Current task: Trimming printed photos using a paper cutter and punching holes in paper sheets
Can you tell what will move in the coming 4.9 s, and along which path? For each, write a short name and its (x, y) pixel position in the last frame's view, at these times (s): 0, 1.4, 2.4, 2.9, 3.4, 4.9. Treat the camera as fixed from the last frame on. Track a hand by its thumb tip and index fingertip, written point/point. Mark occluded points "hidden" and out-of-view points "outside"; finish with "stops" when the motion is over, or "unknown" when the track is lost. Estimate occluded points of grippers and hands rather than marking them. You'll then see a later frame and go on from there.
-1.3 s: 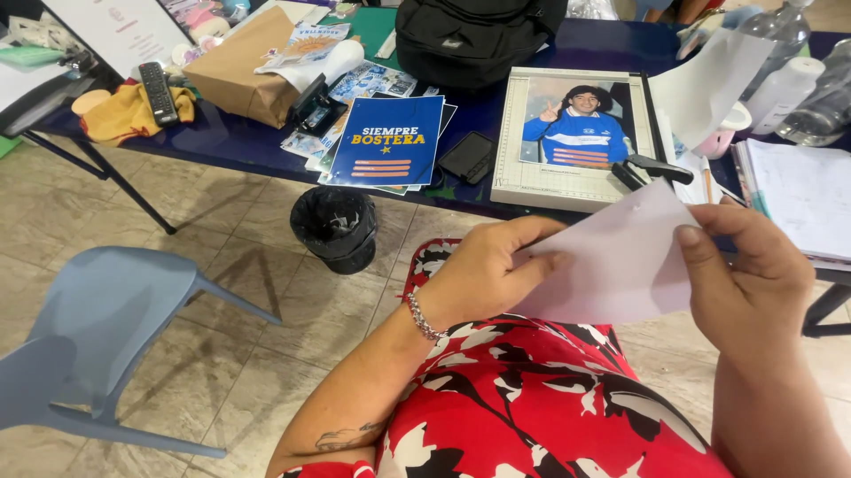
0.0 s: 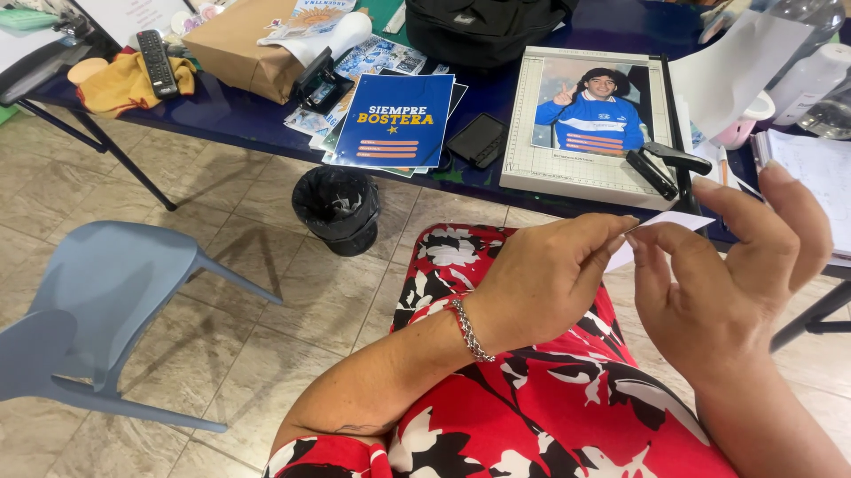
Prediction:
green-background footballer photo: (658, 232) (634, 242) outside outside (437, 67) (340, 20)
photo of man in blue sweater: (592, 109) (592, 109) (592, 109) (592, 109) (592, 109) (441, 135)
left hand: (611, 247)/(632, 223) (608, 253)/(619, 240) outside (366, 17)/(361, 9) (364, 165)/(371, 166) (352, 183)/(347, 165)
right hand: (647, 224)/(656, 236) (632, 257)/(641, 259) unknown

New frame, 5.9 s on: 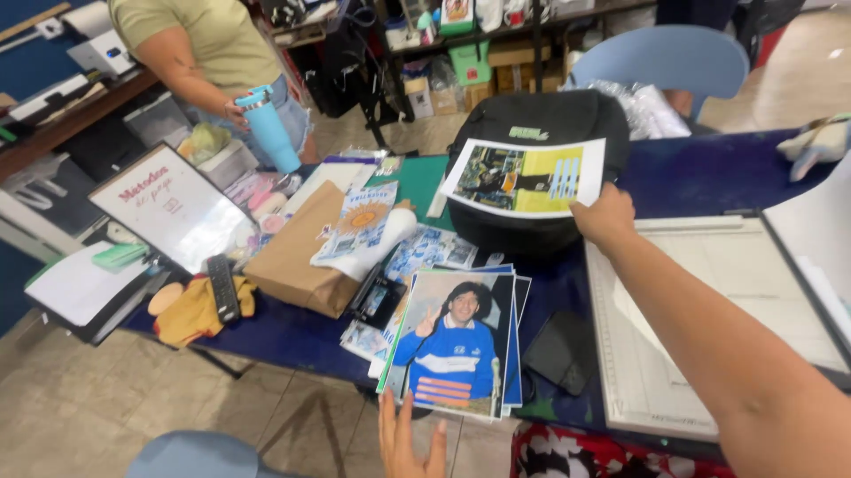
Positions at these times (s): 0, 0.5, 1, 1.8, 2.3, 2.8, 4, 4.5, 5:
white-bordered photo of number 10 player on a pitch: (524, 178) (552, 158) (662, 250) (589, 340) (646, 357) (661, 360) (665, 349) (681, 345) (712, 344)
black handheld hole punch: (836, 399) (836, 399) (836, 399) outside outside stops
left hand: (441, 424)/(410, 395) (512, 403)/(483, 365) (518, 311)/(509, 295) (522, 365)/(500, 332) (589, 389)/(545, 339) (603, 395)/(566, 343) (603, 405)/(573, 351) (619, 405)/(586, 350) (701, 424)/(693, 350)
right hand: (568, 204)/(590, 199) (612, 190)/(620, 174) outside/(848, 293) outside outside outside outside outside outside

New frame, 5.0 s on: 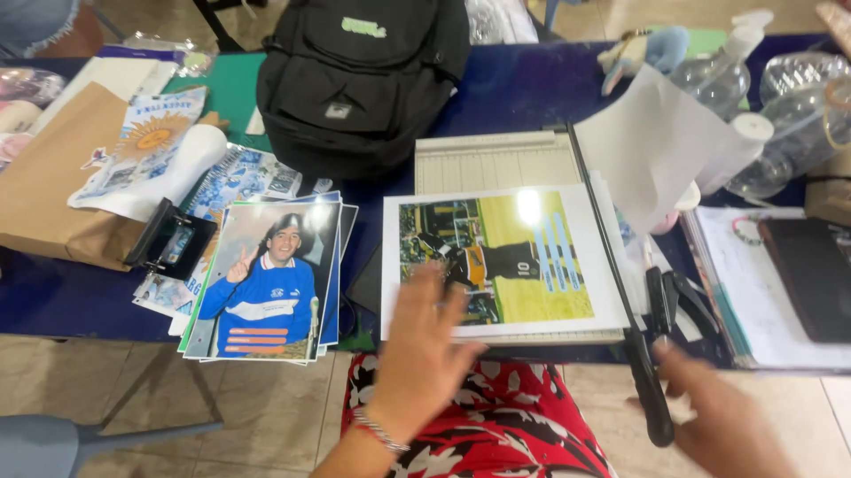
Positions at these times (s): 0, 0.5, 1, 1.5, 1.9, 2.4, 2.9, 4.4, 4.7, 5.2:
white-bordered photo of number 10 player on a pitch: (503, 263) (511, 257) (517, 249) (522, 244) (521, 244) (518, 244) (517, 245) (516, 241) (515, 241) (521, 237)
paper cutter blade arm with black handle: (617, 279) (674, 266) (662, 284) (655, 296) (651, 306) (645, 306) (641, 284) (631, 263) (629, 273) (628, 284)
left hand: (484, 338)/(467, 278) (550, 365)/(556, 315) (596, 280)/(575, 204) (600, 279)/(582, 185) (601, 275)/(580, 185) (601, 278)/(581, 183) (600, 280)/(581, 184) (605, 291)/(579, 183) stops
right hand: (645, 419)/(658, 340) (709, 352)/(767, 326) unknown

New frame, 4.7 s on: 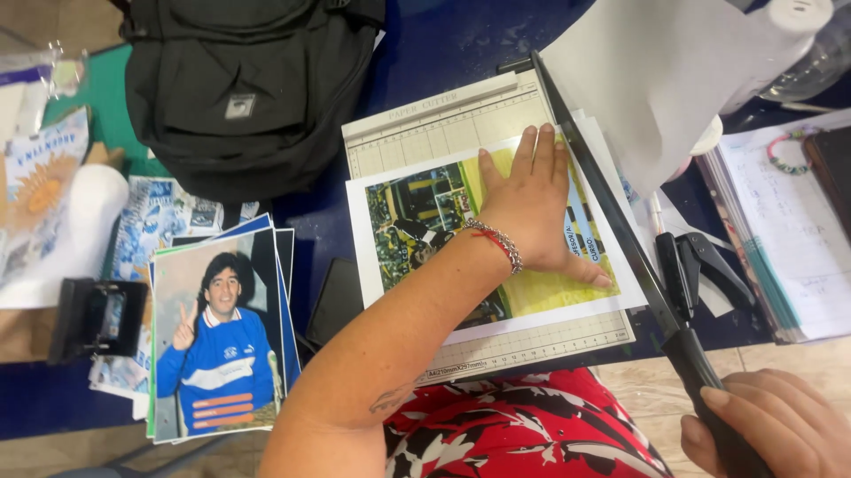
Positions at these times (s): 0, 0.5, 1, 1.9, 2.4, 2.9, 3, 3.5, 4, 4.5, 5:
white-bordered photo of number 10 player on a pitch: (489, 239) (494, 237) (490, 240) (489, 234) (484, 241) (455, 327) (454, 327) (495, 265) (499, 250) (499, 244) (498, 243)
paper cutter blade arm with black handle: (641, 266) (641, 293) (618, 261) (609, 256) (658, 288) (666, 297) (667, 292) (660, 281) (650, 278) (644, 277) (641, 277)
left hand: (609, 290)/(562, 142) (609, 290)/(560, 143) (607, 292)/(560, 145) (604, 292)/(560, 145) (605, 291)/(562, 145) (506, 308)/(525, 269) (512, 326)/(514, 262) (571, 273)/(559, 185) (576, 251)/(561, 167) stops
right hand: (684, 412)/(709, 387) (659, 458)/(706, 357) (656, 420)/(669, 334) (637, 413)/(654, 346) (703, 426)/(725, 365) (725, 443)/(748, 391) (722, 433)/(743, 384) (705, 419)/(736, 372) (697, 422)/(723, 382) (689, 419)/(715, 383) (681, 424)/(713, 386)

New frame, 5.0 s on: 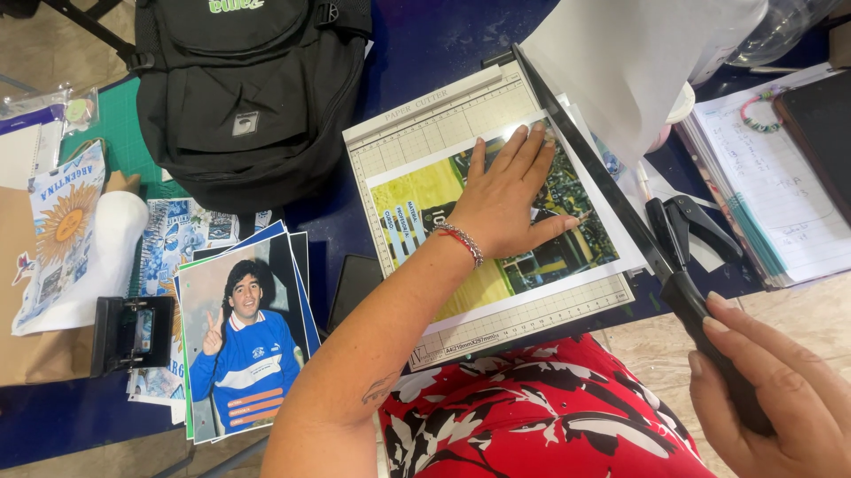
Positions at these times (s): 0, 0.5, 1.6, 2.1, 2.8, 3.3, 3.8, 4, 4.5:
white-bordered photo of number 10 player on a pitch: (503, 222) (503, 222) (498, 216) (498, 217) (496, 217) (495, 222) (496, 219) (493, 217) (477, 242)
paper cutter blade arm with black handle: (640, 232) (640, 233) (634, 232) (635, 232) (637, 237) (612, 222) (607, 222) (606, 223) (643, 238)
left hand: (578, 219)/(552, 144) (576, 219)/(553, 144) (593, 237)/(550, 143) (593, 240)/(551, 142) (600, 254)/(551, 140) (603, 255)/(552, 141) (601, 256)/(551, 141) (600, 254)/(551, 141) (585, 226)/(505, 138)
right hand: (690, 363)/(716, 323) (697, 358)/(716, 322) (691, 354)/(711, 323) (689, 362)/(711, 324) (681, 362)/(688, 310) (670, 371)/(676, 323) (661, 375)/(667, 330) (652, 368)/(659, 331) (695, 358)/(720, 330)

